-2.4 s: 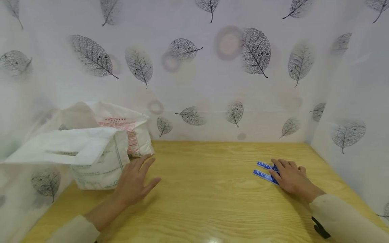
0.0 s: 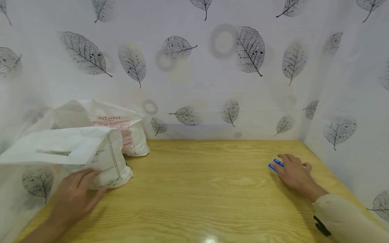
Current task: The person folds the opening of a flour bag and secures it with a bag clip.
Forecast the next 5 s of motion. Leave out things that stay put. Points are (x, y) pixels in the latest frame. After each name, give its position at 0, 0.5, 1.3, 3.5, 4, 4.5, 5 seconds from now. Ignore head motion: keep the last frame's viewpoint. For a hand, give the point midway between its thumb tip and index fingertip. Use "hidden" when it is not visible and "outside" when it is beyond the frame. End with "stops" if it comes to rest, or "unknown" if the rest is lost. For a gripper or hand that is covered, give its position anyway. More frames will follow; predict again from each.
white flour bag with green print: (94, 158) (94, 158) (96, 158) (120, 163) (128, 162) (137, 159) (146, 155)
blue and white bag clip: (274, 168) (291, 177) stops
blue and white bag clip: (280, 163) (298, 172) stops
left hand: (101, 180) (79, 175) (78, 165) (105, 167) (112, 168) unknown
right hand: (275, 159) (266, 157) (247, 154) (248, 158) stops

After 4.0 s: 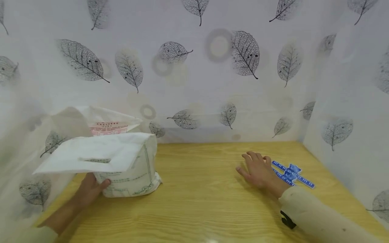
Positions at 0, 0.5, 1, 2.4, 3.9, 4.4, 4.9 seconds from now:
white flour bag with green print: (126, 166) (136, 163) (145, 159) (154, 157) (162, 155) (166, 155) (167, 155)
right hand: (240, 160) (243, 161) (243, 161) (236, 158) (233, 158) (229, 159) (225, 160)

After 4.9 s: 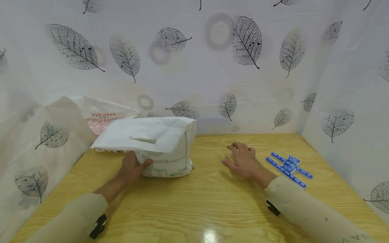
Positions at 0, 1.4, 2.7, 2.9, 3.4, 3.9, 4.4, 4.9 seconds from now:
white flour bag with green print: (166, 148) (173, 147) (180, 147) (182, 146) (185, 146) (188, 146) (190, 145) (192, 146)
left hand: (152, 154) (159, 153) (168, 156) (169, 155) (173, 156) (173, 153) (176, 153) (177, 152)
right hand: (225, 153) (217, 156) (213, 158) (212, 158) (212, 158) (209, 157) (207, 156) (204, 157)

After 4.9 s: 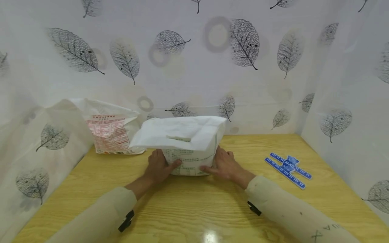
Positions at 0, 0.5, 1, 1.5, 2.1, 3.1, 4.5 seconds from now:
white flour bag with green print: (191, 146) (193, 146) (196, 146) (200, 146) stops
left hand: (177, 153) (178, 153) (181, 153) (184, 155) (178, 145) (153, 101) (210, 116)
right hand: (204, 158) (207, 158) (210, 158) (216, 158) (226, 146) (232, 111) (224, 113)

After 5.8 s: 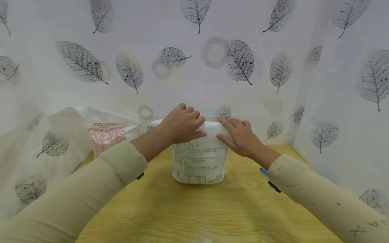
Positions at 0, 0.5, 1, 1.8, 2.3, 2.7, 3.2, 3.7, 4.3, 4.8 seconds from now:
blue and white bag clip: (264, 172) (264, 172) (264, 172) (264, 172) (264, 172) (264, 172) (264, 172) (283, 182) (269, 169) (254, 137)
left hand: (201, 128) (190, 120) (193, 119) (201, 125) (202, 121) (202, 121) (203, 120) (203, 121) (201, 119) (201, 118)
right hand: (218, 128) (224, 134) (226, 137) (226, 138) (233, 137) (247, 142) (275, 165) (281, 181) (264, 163) (258, 136)

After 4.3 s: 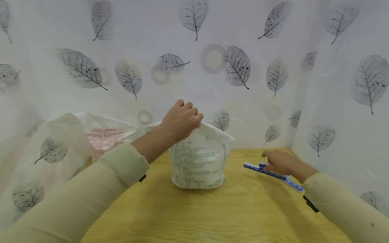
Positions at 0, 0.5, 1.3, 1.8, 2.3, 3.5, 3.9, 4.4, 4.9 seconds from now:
blue and white bag clip: (265, 171) (250, 139) (246, 140) (240, 139) (230, 136) (212, 129) (200, 163) stops
left hand: (199, 123) (199, 122) (198, 121) (199, 121) (200, 120) (194, 117) (173, 125) (178, 136) (178, 142)
right hand: (262, 166) (256, 140) (252, 139) (246, 137) (236, 133) (217, 125) (218, 132) (219, 140) (222, 144)

